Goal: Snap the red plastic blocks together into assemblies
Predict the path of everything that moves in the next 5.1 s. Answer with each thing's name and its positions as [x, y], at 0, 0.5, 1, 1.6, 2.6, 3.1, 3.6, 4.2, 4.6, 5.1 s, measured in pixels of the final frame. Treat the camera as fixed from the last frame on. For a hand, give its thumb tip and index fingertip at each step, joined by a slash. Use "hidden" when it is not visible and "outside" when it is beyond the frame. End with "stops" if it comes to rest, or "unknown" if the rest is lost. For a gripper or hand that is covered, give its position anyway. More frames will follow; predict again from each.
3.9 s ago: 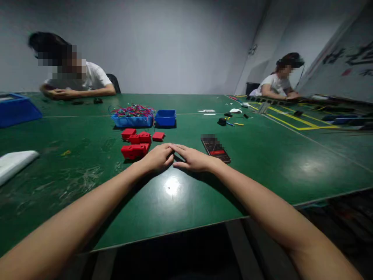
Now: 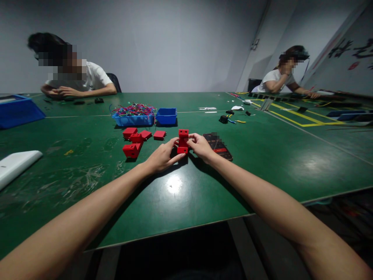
left hand: [185, 156]/[182, 140] [181, 157]/[183, 140] [181, 157]/[182, 142] [183, 157]/[181, 143] [181, 156]/[182, 145] [181, 156]/[182, 144] [177, 141]/[176, 145] [181, 136]/[178, 144] [183, 136]/[178, 146] [182, 138]/[180, 148]

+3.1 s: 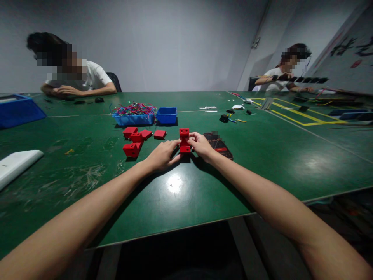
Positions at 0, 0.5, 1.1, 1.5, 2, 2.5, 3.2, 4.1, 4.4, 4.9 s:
left hand: [181, 156]/[182, 144] [177, 141]/[176, 144] [181, 135]/[178, 144] [183, 135]/[178, 145] [182, 137]/[180, 147] [183, 140]/[183, 137] [183, 141]/[177, 140] [184, 144]/[178, 137] [184, 143]/[176, 135] [189, 147]/[181, 139]
right hand: [185, 140]/[186, 137] [184, 140]/[185, 137] [184, 137]/[182, 135] [184, 137]/[182, 135] [185, 138]/[182, 135] [184, 143]/[180, 140] [188, 132]/[184, 137] [189, 142]/[190, 134] [186, 149]/[185, 140] [183, 153]/[183, 143]

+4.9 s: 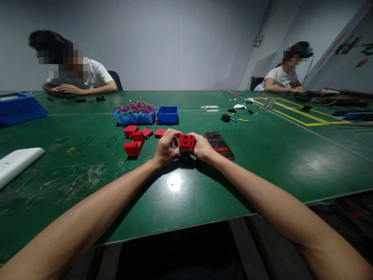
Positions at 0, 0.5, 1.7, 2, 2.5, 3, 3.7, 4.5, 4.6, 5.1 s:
red U-shaped plastic block: [186, 143] [189, 144] [181, 135] [181, 135] [186, 140] [191, 137] [186, 136] [182, 135] stops
left hand: [190, 146]/[182, 138] [191, 149]/[185, 139] [185, 136]/[181, 139] [181, 132]/[180, 135] [183, 144]/[181, 150] [189, 147]/[188, 146] [183, 135]/[181, 138] [186, 138]/[180, 134] [187, 138]/[180, 134] [173, 125]/[172, 140]
right hand: [184, 152]/[184, 142] [184, 153]/[183, 142] [184, 142]/[186, 134] [188, 143]/[186, 132] [179, 146]/[180, 134] [193, 125]/[195, 122] [192, 126]/[191, 136] [189, 130]/[185, 137] [189, 131]/[185, 135] [184, 136]/[184, 139]

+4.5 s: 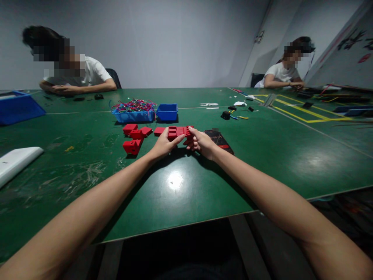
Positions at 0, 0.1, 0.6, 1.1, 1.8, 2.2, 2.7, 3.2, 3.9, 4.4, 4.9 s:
red U-shaped plastic block: [181, 133] [181, 133] [181, 132] [182, 133] [186, 138] stops
left hand: [185, 136]/[180, 132] [186, 136]/[179, 132] [172, 123]/[171, 137] [174, 125]/[172, 136] [184, 137]/[183, 144] [186, 139]/[186, 142] [185, 138]/[185, 139] [184, 139]/[185, 140] [181, 136]/[183, 141] stops
right hand: [189, 127]/[184, 135] [189, 128]/[185, 132] [183, 134]/[183, 137] [179, 137]/[182, 142] [184, 136]/[180, 140] [183, 134]/[185, 140] [181, 134]/[183, 141] [183, 135]/[183, 141] [183, 137]/[181, 140] stops

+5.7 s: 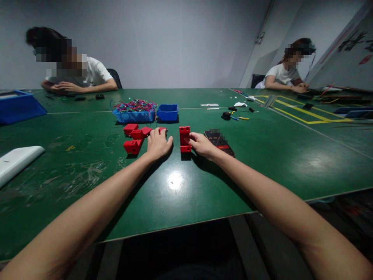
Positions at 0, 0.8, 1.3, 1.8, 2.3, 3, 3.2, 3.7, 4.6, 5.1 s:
flat red plastic block: [161, 131] hidden hidden hidden hidden [190, 143] [190, 143] [194, 134] stops
left hand: [172, 137]/[168, 131] [180, 143]/[183, 134] [177, 131]/[184, 138] [187, 155]/[183, 124] [187, 152]/[181, 128] stops
right hand: [184, 139]/[180, 140] [183, 141]/[182, 139] [183, 142]/[181, 140] [185, 141]/[182, 140] [188, 139]/[186, 142] [188, 146]/[186, 136] [189, 145]/[189, 136] [193, 126]/[194, 128] [192, 124]/[197, 129] [190, 135]/[198, 129]

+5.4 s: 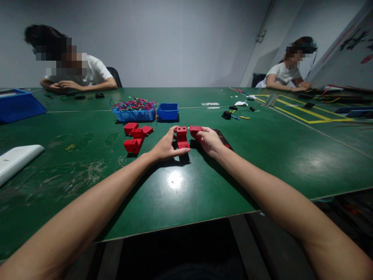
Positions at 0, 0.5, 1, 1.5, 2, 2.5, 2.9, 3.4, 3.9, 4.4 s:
right hand: [195, 135]/[199, 128] [197, 137]/[198, 128] [201, 136]/[198, 126] [190, 134]/[194, 131] [195, 138]/[195, 130] [197, 139]/[198, 132] [193, 140]/[192, 130] [193, 139]/[194, 130] [192, 133]/[196, 127] [188, 132]/[194, 129]

